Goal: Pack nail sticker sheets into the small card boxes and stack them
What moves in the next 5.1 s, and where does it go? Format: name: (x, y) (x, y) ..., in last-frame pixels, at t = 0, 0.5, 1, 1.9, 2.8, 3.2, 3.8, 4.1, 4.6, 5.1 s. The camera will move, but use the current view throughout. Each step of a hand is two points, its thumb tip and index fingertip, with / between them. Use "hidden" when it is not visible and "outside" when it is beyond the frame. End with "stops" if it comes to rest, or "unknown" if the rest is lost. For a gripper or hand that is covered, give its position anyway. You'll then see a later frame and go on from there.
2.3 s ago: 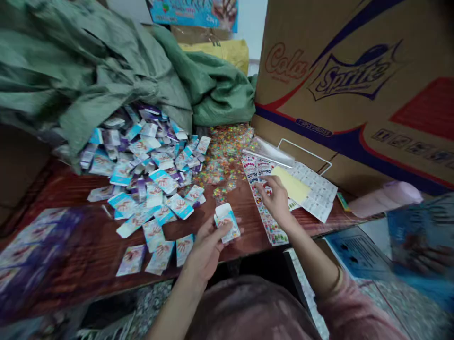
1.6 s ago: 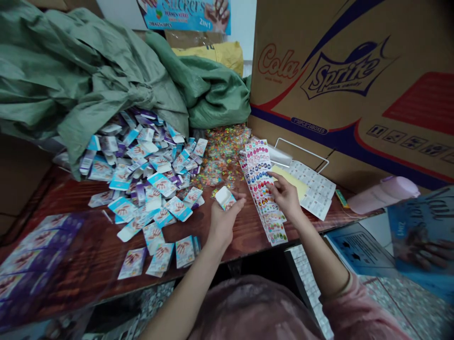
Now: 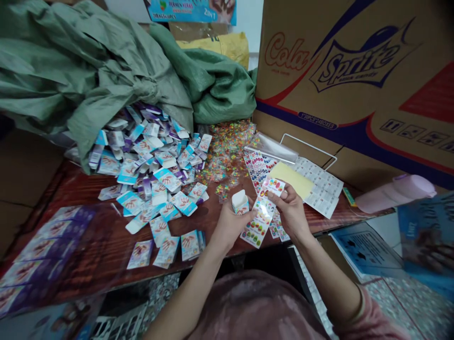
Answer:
blue and white card box: (241, 203) (232, 203) (233, 204) (232, 210) (244, 224) (235, 230) (234, 224) (237, 224) (240, 226) (244, 227)
nail sticker sheet: (262, 212) (253, 222) (255, 225) (259, 220) (251, 218) (239, 217) (238, 211) (241, 213) hidden hidden
small clear candy packet: hidden hidden hidden hidden hidden (224, 198) (244, 193) (244, 210) hidden hidden
left hand: (259, 211)/(251, 205) (253, 209)/(243, 205) (252, 213)/(242, 206) (251, 214)/(241, 209) (253, 224)/(248, 225) (239, 222)/(238, 227) (239, 218)/(237, 222) (242, 220)/(242, 219) (241, 219)/(242, 225) (241, 218)/(242, 223)
right hand: (270, 195)/(274, 182) (264, 210)/(258, 207) (264, 208)/(253, 204) (256, 225)/(251, 210) (255, 220)/(250, 220) (224, 204)/(223, 199) (244, 194)/(243, 188) (243, 211)/(241, 212) (245, 218)/(239, 206) (248, 213)/(250, 194)

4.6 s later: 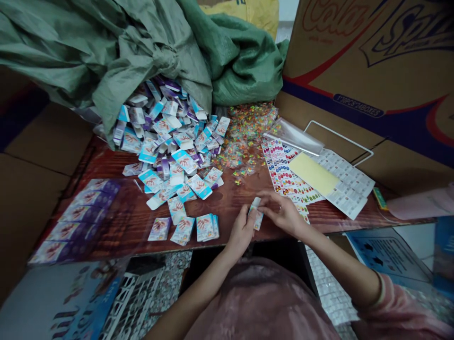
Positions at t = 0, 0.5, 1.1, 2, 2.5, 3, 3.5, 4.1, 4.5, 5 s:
blue and white card box: (255, 215) (259, 216) (260, 216) (261, 220) (258, 221) (180, 229) (182, 227) stops
blue and white card box: (200, 186) (200, 186) (200, 186) (200, 186) (200, 186) (200, 186) (207, 194) (257, 215) (251, 190) (251, 184)
nail sticker sheet: hidden hidden hidden (281, 183) (281, 183) (281, 183) (281, 183) (281, 183) (284, 188) (281, 196)
left hand: (256, 209)/(257, 214) (257, 208)/(258, 212) (260, 206)/(260, 212) (261, 211)/(263, 209) (254, 220)/(251, 205) (170, 225)/(169, 228) (199, 221)/(193, 203) (267, 216)/(260, 215) (274, 193)/(266, 189) (277, 191)/(266, 183)
right hand: (261, 208)/(255, 195) (265, 203)/(268, 184) (265, 210)/(261, 205) (266, 212)/(263, 212) (260, 229)/(256, 211) (201, 198)/(206, 189) (215, 206)/(215, 199) (283, 181)/(287, 169) (286, 180)/(287, 168) (278, 209)/(276, 185)

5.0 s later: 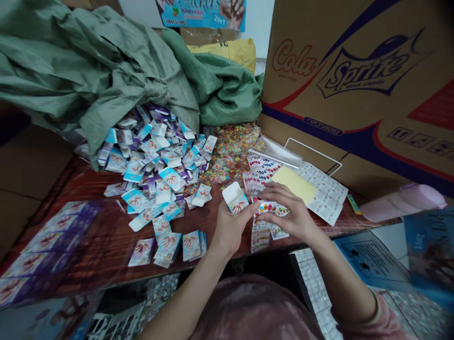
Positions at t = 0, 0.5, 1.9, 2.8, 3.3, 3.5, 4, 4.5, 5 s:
blue and white card box: (236, 198) (234, 205) (237, 216) (247, 222) (237, 229) (234, 230) (237, 226) stops
nail sticker sheet: (262, 208) (259, 217) (259, 221) (258, 216) (242, 216) (237, 217) (241, 214) hidden hidden
small clear candy packet: hidden hidden hidden hidden (228, 191) (227, 192) (241, 210) hidden hidden
left hand: (258, 203)/(248, 197) (254, 210)/(245, 207) (256, 224)/(246, 216) (258, 226)/(250, 224) (243, 224)/(241, 227) (238, 223)/(237, 228) (240, 222)/(240, 224) (244, 225)/(242, 223) (244, 223)/(245, 223)
right hand: (260, 220)/(257, 198) (264, 206)/(264, 190) (264, 213)/(259, 208) (262, 219)/(256, 221) (239, 201)/(236, 202) (225, 202)/(222, 200) (244, 209)/(244, 205) (245, 222)/(232, 219) (248, 224)/(234, 208)

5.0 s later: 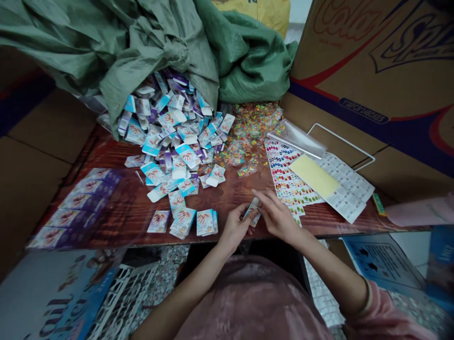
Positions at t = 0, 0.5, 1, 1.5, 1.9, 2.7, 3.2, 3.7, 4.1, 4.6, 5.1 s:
blue and white card box: (252, 212) (255, 214) (256, 216) (257, 216) (254, 217) (172, 228) (174, 224) (121, 207) (114, 203) (110, 197) (92, 189)
left hand: (258, 208)/(258, 208) (255, 204)/(258, 212) (257, 208)/(258, 208) (259, 212)/(260, 207) (256, 210)/(260, 210) (132, 245)/(133, 236) (169, 242)/(162, 226) (137, 228)/(92, 217) (102, 231)/(101, 217) (88, 231)/(74, 219) (73, 233)/(77, 230)
right hand: (263, 209)/(251, 191) (267, 207)/(268, 188) (262, 212)/(259, 212) (262, 207)/(259, 206) (262, 222)/(256, 206) (182, 236)/(182, 214) (181, 229)/(180, 213) (134, 215)/(138, 194) (122, 210)/(120, 193) (122, 203)/(114, 189) (123, 211)/(124, 207)

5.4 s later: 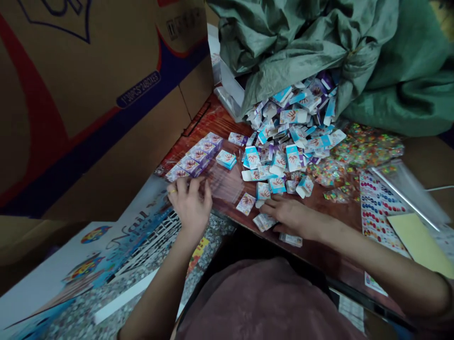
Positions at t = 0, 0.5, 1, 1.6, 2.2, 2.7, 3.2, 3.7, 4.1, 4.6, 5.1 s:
blue and white card box: (265, 220) (236, 186) (226, 165) (226, 165) (226, 165) (226, 165) (226, 165) hidden hidden hidden hidden
stack of blue and white card boxes: (292, 237) (292, 237) (292, 237) (289, 231) (218, 180) (218, 176) (218, 176) (218, 176) (218, 176) (213, 174) (210, 170)
blue and white card box: hidden hidden hidden hidden (287, 234) (287, 234) (257, 200) (224, 152) (227, 148) stops
left hand: (207, 184)/(204, 180) (204, 182)/(203, 181) (207, 183)/(205, 181) (208, 183)/(206, 181) (205, 184)/(204, 183) (208, 188)/(203, 182) (213, 177)/(208, 169) (211, 167)/(211, 164) (233, 191)/(232, 186) (221, 189)/(223, 183) (224, 185)/(225, 183)
right hand: (275, 228)/(261, 216) (239, 198)/(236, 182) (248, 186)/(244, 183) (297, 239)/(286, 226) (219, 190)/(219, 175) (255, 202)/(251, 200) (265, 210)/(258, 202) (225, 158)/(225, 153) (238, 169)/(232, 164) (229, 176)/(224, 169) (234, 174)/(229, 165)

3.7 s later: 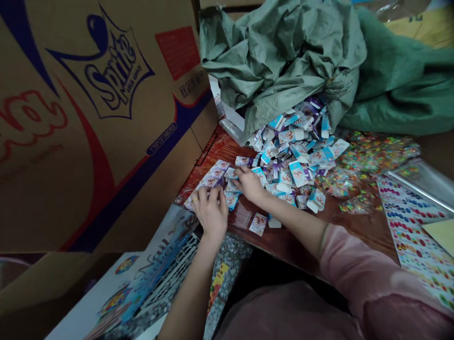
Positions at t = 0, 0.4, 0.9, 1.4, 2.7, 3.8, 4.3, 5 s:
nail sticker sheet: hidden hidden hidden hidden (411, 242) (411, 242) (442, 262) outside
stack of blue and white card boxes: (231, 199) (231, 199) (225, 197) (222, 193) (225, 190) stops
left hand: (222, 191)/(222, 189) (244, 211)/(243, 207) (233, 210)/(234, 204) (236, 206)/(237, 204) (265, 218)/(260, 215) (267, 219)/(285, 207) (268, 217)/(284, 208) (366, 234)/(350, 224)
right hand: (234, 180)/(234, 176) (247, 190)/(241, 186) (239, 196)/(235, 191) (244, 194)/(238, 186) (302, 183)/(297, 180) (404, 242)/(417, 234) (441, 242)/(443, 227) outside

